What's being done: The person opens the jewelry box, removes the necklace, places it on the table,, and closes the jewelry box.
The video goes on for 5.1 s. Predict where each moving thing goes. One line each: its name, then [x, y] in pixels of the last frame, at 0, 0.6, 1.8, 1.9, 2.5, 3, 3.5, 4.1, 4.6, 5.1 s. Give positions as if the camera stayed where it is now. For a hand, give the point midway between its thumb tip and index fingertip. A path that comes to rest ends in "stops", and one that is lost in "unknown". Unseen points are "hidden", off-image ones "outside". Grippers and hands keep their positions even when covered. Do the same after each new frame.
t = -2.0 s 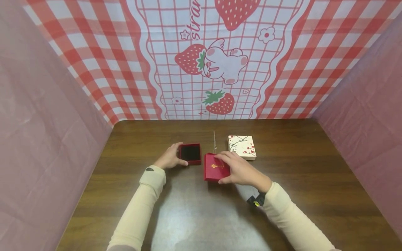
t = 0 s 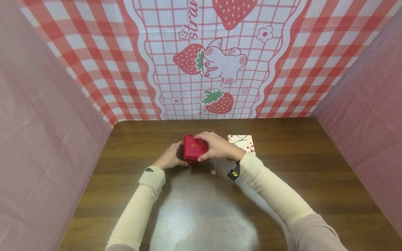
red jewelry box lid with gold lettering: [195, 147] [194, 146] [189, 150] stops
right hand: [200, 148] [198, 147] [194, 151] stops

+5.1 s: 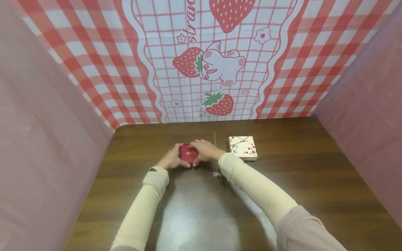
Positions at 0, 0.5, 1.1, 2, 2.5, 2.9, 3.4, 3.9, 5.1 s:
left hand: [191, 154] [191, 153] [191, 153] [191, 151] [192, 148] [195, 140] [208, 137] [222, 142] [237, 151]
right hand: [195, 157] [195, 155] [195, 155] [195, 152] [205, 146] [216, 141] [228, 140] [238, 144] [242, 147]

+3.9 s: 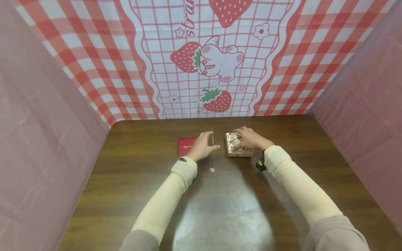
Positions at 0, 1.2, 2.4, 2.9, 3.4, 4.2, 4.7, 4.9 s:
left hand: [220, 139] [234, 147] [233, 148] [234, 147] stops
right hand: [235, 140] [239, 144] [239, 143] [241, 143] [242, 142] [243, 145] stops

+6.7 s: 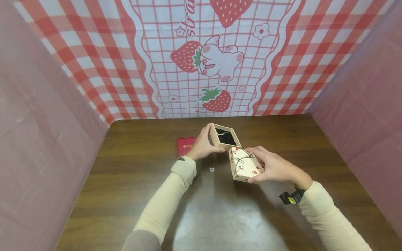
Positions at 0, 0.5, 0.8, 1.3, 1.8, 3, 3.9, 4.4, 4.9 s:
cream floral box lid: [246, 164] [239, 183] [235, 193] [232, 198] stops
tan box base with black lining: [225, 137] [228, 139] [228, 139] [230, 140] [230, 140] [232, 141] [233, 143] [235, 145] [237, 145]
silver necklace with curved bar pendant: [222, 135] [224, 135] [224, 136] [226, 135] [227, 136] [228, 137] [229, 140] [232, 142] [233, 142]
left hand: [222, 136] [224, 137] [224, 137] [226, 137] [227, 138] [227, 139] [230, 142] [231, 143] [233, 144]
right hand: [249, 165] [241, 183] [237, 192] [233, 197] [233, 197] [244, 168] [251, 151] [250, 146] [250, 145]

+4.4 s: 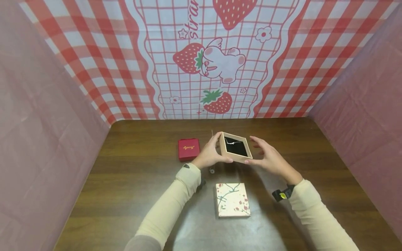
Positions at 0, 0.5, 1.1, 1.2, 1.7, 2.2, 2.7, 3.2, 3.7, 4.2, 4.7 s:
tan box base with black lining: [236, 147] [238, 147] [238, 149] [238, 149] [240, 151] [241, 153] stops
silver necklace with curved bar pendant: [232, 144] [234, 144] [235, 144] [235, 145] [237, 147] [237, 149] stops
right hand: [250, 149] [251, 147] [248, 146] [248, 147] [249, 150] [249, 152] [248, 154] [249, 154] [249, 154] [246, 149] [242, 148]

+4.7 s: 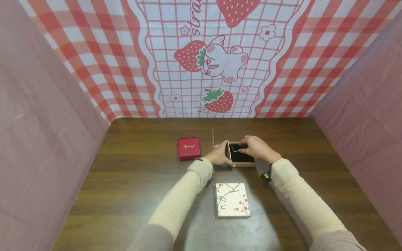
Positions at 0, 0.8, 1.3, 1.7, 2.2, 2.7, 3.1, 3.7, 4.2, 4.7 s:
silver necklace with curved bar pendant: [237, 151] [238, 151] [238, 151] [237, 152] [237, 152] [236, 147] [238, 144] [242, 138] [245, 133] [247, 129]
right hand: [242, 148] [243, 151] [245, 152] [244, 153] [243, 154] [242, 150] [243, 145] [246, 138] [250, 133] [253, 130]

